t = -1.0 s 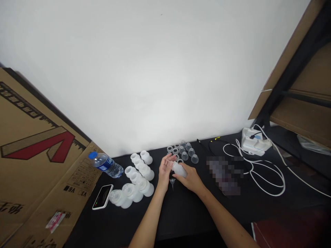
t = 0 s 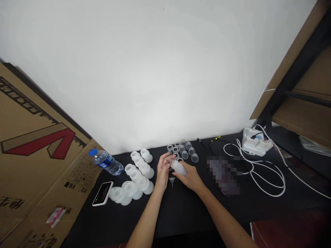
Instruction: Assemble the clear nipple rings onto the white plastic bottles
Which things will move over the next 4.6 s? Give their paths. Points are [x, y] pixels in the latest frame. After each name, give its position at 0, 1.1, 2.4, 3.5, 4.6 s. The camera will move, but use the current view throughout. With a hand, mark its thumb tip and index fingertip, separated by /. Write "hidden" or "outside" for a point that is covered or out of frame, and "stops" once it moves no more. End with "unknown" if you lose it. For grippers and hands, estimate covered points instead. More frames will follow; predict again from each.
white plastic bottle: [179, 168] [180, 169] [178, 174] [181, 172] [170, 164]
clear ring with nipple: [173, 163] [173, 164] [172, 167] [174, 163] [173, 154]
clear bottle cap: [195, 158] [195, 158] [195, 158] [195, 158] [187, 161]
left hand: [170, 161]/[169, 154] [174, 163]/[171, 156] [174, 162]/[170, 156] [177, 164]/[182, 161] [168, 159]/[168, 153]
right hand: [174, 173]/[176, 165] [174, 173]/[176, 164] [172, 172]/[173, 176] [185, 160]/[175, 164] [187, 157]/[189, 157]

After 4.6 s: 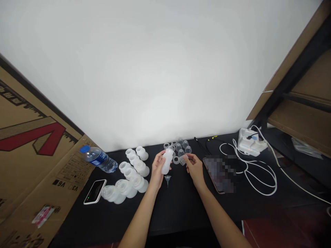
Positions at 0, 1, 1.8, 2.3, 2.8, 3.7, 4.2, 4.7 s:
clear ring with nipple: [170, 152] [177, 158] [173, 165] [173, 165] [173, 165] [177, 164] [177, 165] [178, 169]
clear bottle cap: [184, 160] [182, 158] [177, 167] [177, 168] [176, 168] [181, 166] stops
left hand: [165, 157]/[165, 152] [165, 157]/[158, 149] [162, 156]/[158, 149] [162, 156]/[158, 151] [164, 158]/[160, 152] [165, 158]/[161, 151] [165, 161]/[159, 153] [165, 163]/[158, 157]
right hand: [184, 156]/[185, 155] [183, 157]/[184, 154] [171, 170]/[172, 163] [171, 170]/[169, 163] [171, 171]/[169, 162] [175, 166]/[176, 161] [178, 164]/[177, 166] [171, 171]/[175, 165]

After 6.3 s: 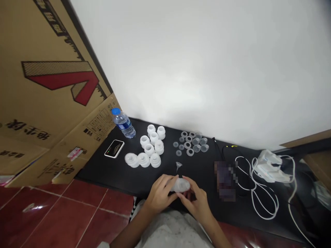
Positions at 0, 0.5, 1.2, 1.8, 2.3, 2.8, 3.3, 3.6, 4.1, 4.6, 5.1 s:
white plastic bottle: [179, 185] [147, 172] [145, 166] stops
clear bottle cap: [185, 185] [146, 170] [143, 164] stops
clear pointed nipple: [178, 165] [178, 165] [178, 165] [180, 162] [181, 159] [183, 160] [184, 161] [184, 160] [185, 160] stops
clear screw ring: [190, 152] [190, 152] [190, 152] [191, 160] [195, 159] [190, 159] [187, 159] [186, 159] [187, 160] stops
left hand: [179, 190]/[180, 176] [150, 175]/[144, 168] [159, 184]/[161, 182] [182, 164]/[183, 161] [183, 160]/[179, 157] [185, 162]/[182, 159] [186, 163]/[183, 158] [185, 162]/[182, 158] [185, 163]/[183, 158] [188, 167]/[187, 156] [188, 166]/[185, 156]
right hand: [179, 193]/[182, 178] [179, 181]/[177, 179] [191, 160]/[187, 157] [191, 162]/[189, 162] [195, 162]/[194, 163] [191, 162]/[189, 163] [187, 165]/[185, 164] [189, 165]/[188, 164] [189, 165]/[188, 163] stops

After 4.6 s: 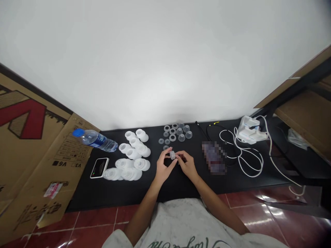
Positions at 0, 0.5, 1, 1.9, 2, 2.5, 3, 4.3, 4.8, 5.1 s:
left hand: [175, 159]/[171, 149] [174, 158]/[170, 150] [173, 157]/[172, 156] [172, 158]/[175, 154] [172, 157]/[175, 154] [170, 156]/[175, 155] [168, 156]/[174, 156] [170, 156]/[170, 160] stops
right hand: [177, 155]/[175, 155] [177, 155]/[175, 154] [176, 155]/[175, 155] [178, 154]/[176, 152] [178, 154]/[176, 152] [177, 156]/[174, 152] [176, 156]/[174, 155] [173, 159]/[174, 162] [173, 160]/[174, 164] [173, 160]/[173, 165]

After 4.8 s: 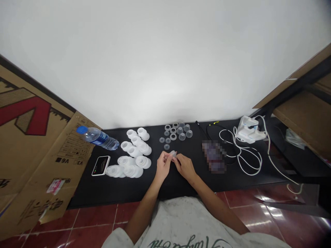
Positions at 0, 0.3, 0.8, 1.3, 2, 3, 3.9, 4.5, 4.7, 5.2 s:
clear pointed nipple: [173, 156] [173, 155] [174, 155] [176, 154] [177, 154] [179, 150] [181, 149] stops
clear screw ring: [173, 154] [173, 153] [173, 153] [175, 153] [176, 153] [177, 148] [179, 148] [180, 144] stops
white plastic bottle: [143, 134] [143, 134] [143, 134] [143, 134] [143, 134] [143, 134] [149, 133] [175, 156] [173, 156] [171, 152]
left hand: [171, 154]/[170, 159] [171, 154]/[169, 159] [170, 152]/[171, 157] [173, 155]/[174, 157] [174, 155]/[175, 158] [162, 149]/[162, 147] [160, 136]/[156, 139] [174, 157]/[177, 155] [174, 160]/[174, 150] [174, 157]/[169, 151]
right hand: [174, 158]/[174, 162] [174, 159]/[174, 163] [177, 156]/[176, 161] [180, 154]/[180, 163] [182, 152]/[183, 162] [182, 150]/[181, 155] [184, 149]/[182, 154] [185, 149]/[181, 150] [184, 149]/[181, 151] [185, 148]/[183, 149]

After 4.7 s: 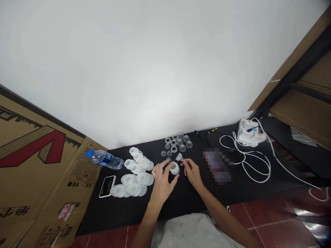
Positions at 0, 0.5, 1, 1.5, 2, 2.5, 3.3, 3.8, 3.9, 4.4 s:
clear pointed nipple: [180, 159] [182, 158] [185, 161] [184, 162] [183, 163] [182, 164] stops
clear screw ring: [179, 157] [180, 157] [183, 160] [181, 163] [180, 163] [179, 164] stops
white plastic bottle: [174, 169] [172, 166] [168, 163] [170, 164] [170, 165] stops
left hand: [175, 173]/[173, 163] [176, 170]/[171, 164] [162, 167]/[161, 161] stops
right hand: [184, 161]/[182, 163] [185, 160]/[184, 161] [189, 157]/[188, 164] [187, 159]/[188, 166] [185, 161]/[186, 165] [184, 162]/[185, 164] [185, 161]/[187, 168] stops

